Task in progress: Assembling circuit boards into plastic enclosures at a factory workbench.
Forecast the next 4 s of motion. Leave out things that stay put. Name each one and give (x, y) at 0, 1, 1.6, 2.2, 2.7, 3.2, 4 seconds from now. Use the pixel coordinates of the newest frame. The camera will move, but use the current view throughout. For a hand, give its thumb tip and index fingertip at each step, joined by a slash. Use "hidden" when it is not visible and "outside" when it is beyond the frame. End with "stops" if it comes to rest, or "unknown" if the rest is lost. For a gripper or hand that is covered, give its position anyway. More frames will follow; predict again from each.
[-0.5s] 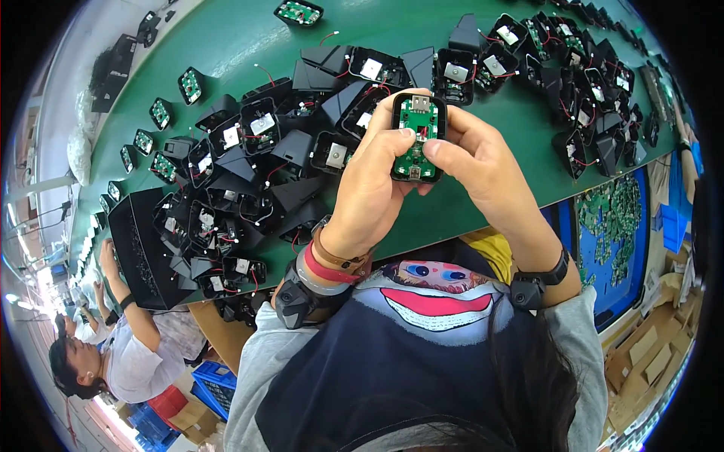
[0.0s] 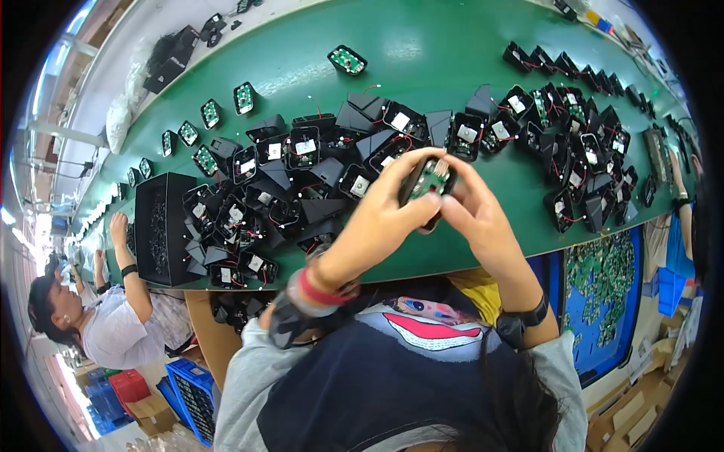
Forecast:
black plastic enclosure with green circuit board: (428, 192) (303, 83) stops
black plastic enclosure with green circuit board: (347, 60) (345, 66) (428, 155) (425, 173) (425, 172) (430, 177) (442, 176)
left hand: (427, 199)/(434, 155) (334, 80)/(348, 61) (435, 158)/(438, 131) (438, 186)/(431, 135) (439, 198)/(423, 133) (441, 203)/(431, 136) (448, 207)/(441, 139)
right hand: (448, 193)/(435, 166) (472, 204)/(469, 199) (477, 179)/(480, 148) (451, 171)/(452, 157) (451, 180)/(468, 140) (453, 183)/(447, 149) (457, 181)/(459, 173)

